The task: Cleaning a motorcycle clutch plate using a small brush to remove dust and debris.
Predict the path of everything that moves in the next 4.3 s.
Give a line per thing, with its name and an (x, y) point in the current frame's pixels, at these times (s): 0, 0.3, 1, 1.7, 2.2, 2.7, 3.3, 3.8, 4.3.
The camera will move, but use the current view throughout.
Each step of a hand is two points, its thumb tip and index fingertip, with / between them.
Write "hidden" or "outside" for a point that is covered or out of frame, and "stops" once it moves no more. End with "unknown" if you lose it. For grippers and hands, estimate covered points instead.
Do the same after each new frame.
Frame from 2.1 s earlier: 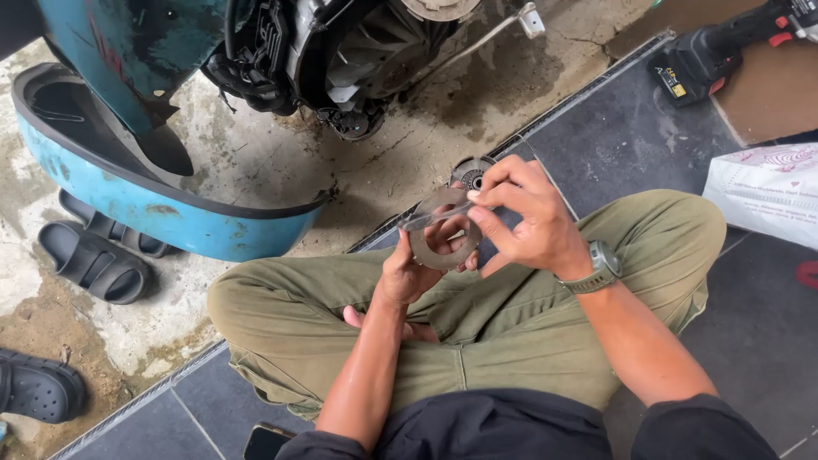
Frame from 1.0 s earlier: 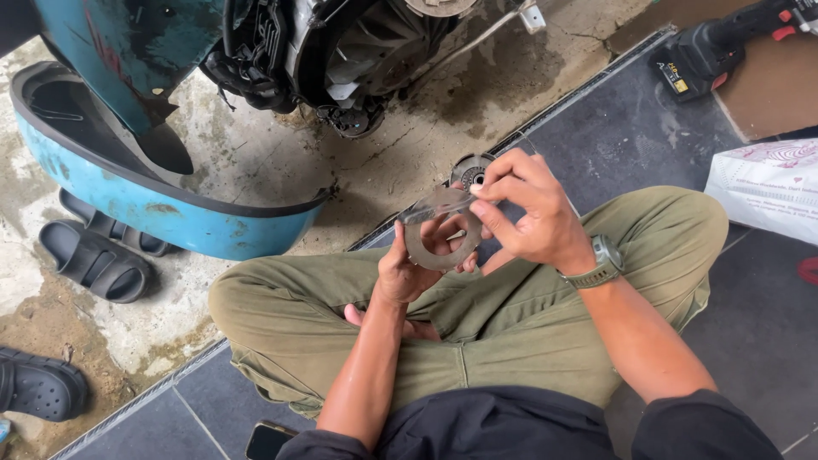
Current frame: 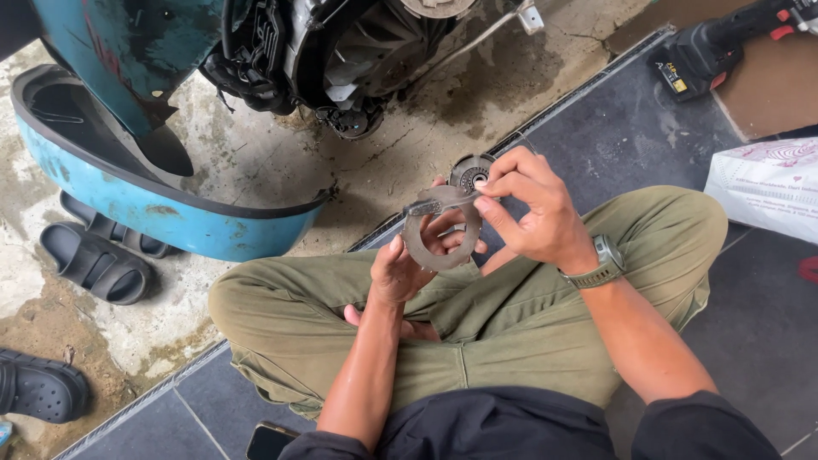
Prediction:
ring-shaped metal clutch plate: (441, 229) (443, 225) (440, 220) (437, 220) (445, 223) (446, 223) (439, 221) (431, 215) (442, 218)
small cleaning brush: (458, 201) (457, 201) (457, 197) (459, 201) (458, 206) (458, 208) (481, 184) (464, 194) (450, 207)
left hand: (388, 244)/(441, 179) (396, 253)/(433, 175) (404, 257)/(414, 175) (408, 261)/(416, 180) (415, 266)/(429, 195) (416, 266)/(426, 192) (404, 259)/(417, 174) (376, 225)/(408, 174) (400, 233)/(418, 176)
right hand: (477, 200)/(480, 196) (477, 200)/(479, 194) (475, 198)/(477, 194) (476, 202)/(478, 198) (475, 203)/(478, 199) (476, 205)/(480, 200) (501, 183)/(501, 173) (479, 195)/(482, 187) (464, 205)/(468, 201)

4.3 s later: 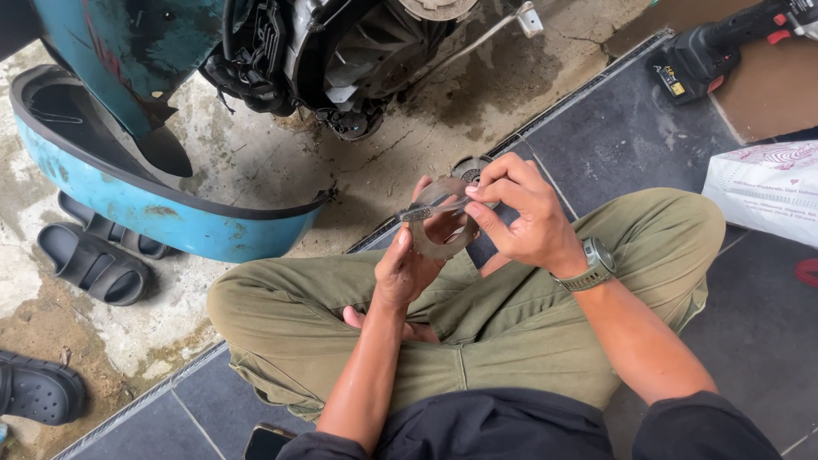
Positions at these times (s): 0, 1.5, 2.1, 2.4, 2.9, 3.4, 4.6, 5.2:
right hand: (466, 205)/(469, 200) (471, 204)/(471, 198) (472, 203)/(475, 197) (473, 203)/(474, 196) (482, 195)/(484, 189) stops

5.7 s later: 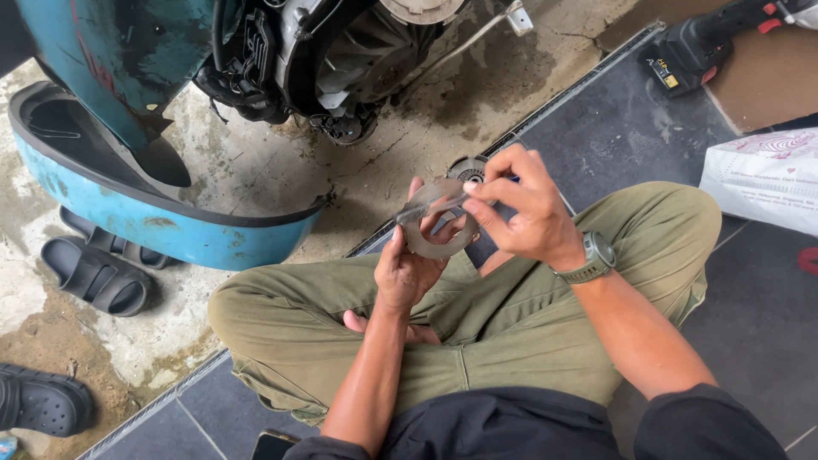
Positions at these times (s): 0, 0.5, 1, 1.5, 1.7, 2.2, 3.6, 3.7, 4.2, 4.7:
ring-shaped metal clutch plate: (440, 218) (439, 220) (440, 218) (438, 218) (435, 218) (422, 215) (447, 219) (442, 219) (430, 216) (442, 219)
small cleaning brush: (447, 202) (441, 216) (449, 200) (457, 193) (448, 205) (479, 173) (472, 186) (475, 181) (477, 178) (456, 197)
left hand: (394, 233)/(412, 182) (393, 233)/(411, 180) (396, 229)/(414, 180) (393, 232)/(410, 182) (391, 229)/(410, 179) (365, 221)/(393, 173) (391, 210)/(442, 180) (390, 211)/(437, 176) (383, 217)/(417, 173) (384, 221)/(439, 237)
right hand: (465, 199)/(468, 195) (456, 209)/(460, 207) (467, 198)/(473, 197) (472, 190)/(478, 187) (464, 200)/(469, 199) (496, 175)/(499, 167) (484, 186)/(494, 182) (488, 182)/(495, 178) (492, 177)/(497, 168) (470, 194)/(481, 194)

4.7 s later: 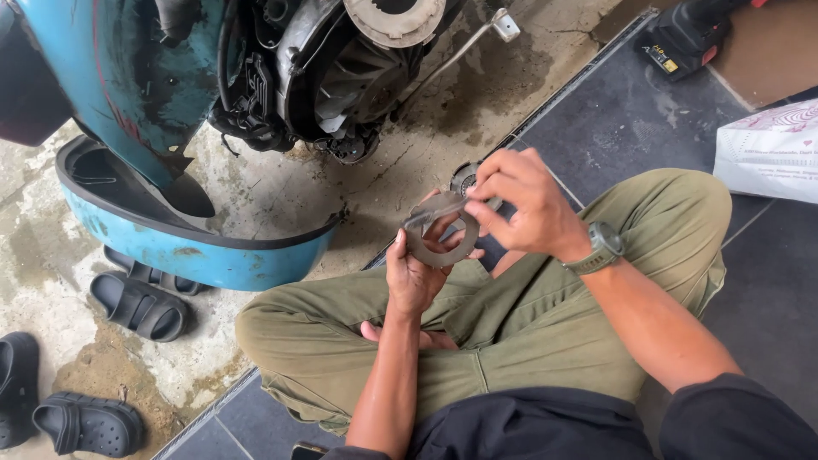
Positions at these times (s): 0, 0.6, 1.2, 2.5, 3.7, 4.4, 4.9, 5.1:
left hand: (387, 236)/(440, 248) (392, 240)/(423, 192) (394, 239)/(431, 190) (387, 239)/(428, 193) (389, 238)/(423, 192) (392, 243)/(425, 196) (394, 242)/(438, 203) (390, 244)/(423, 196)

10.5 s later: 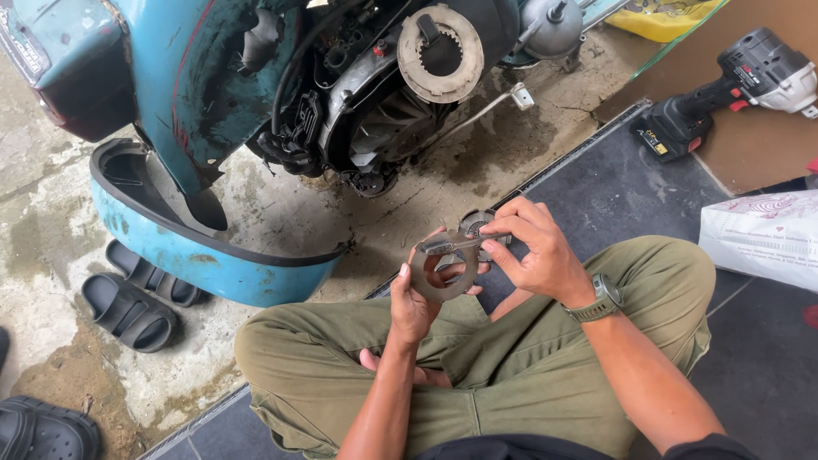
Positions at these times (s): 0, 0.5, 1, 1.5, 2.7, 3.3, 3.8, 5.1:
small cleaning brush: (469, 240) (461, 246) (467, 245) (463, 248) (465, 245) (462, 239) (464, 236) (472, 221)
right hand: (483, 242)/(483, 233) (477, 248)/(476, 238) (482, 245)/(481, 238) (478, 251)/(477, 242) (479, 248)/(478, 240) (477, 239)/(477, 233) (479, 238)/(479, 228) (487, 225)/(485, 218)

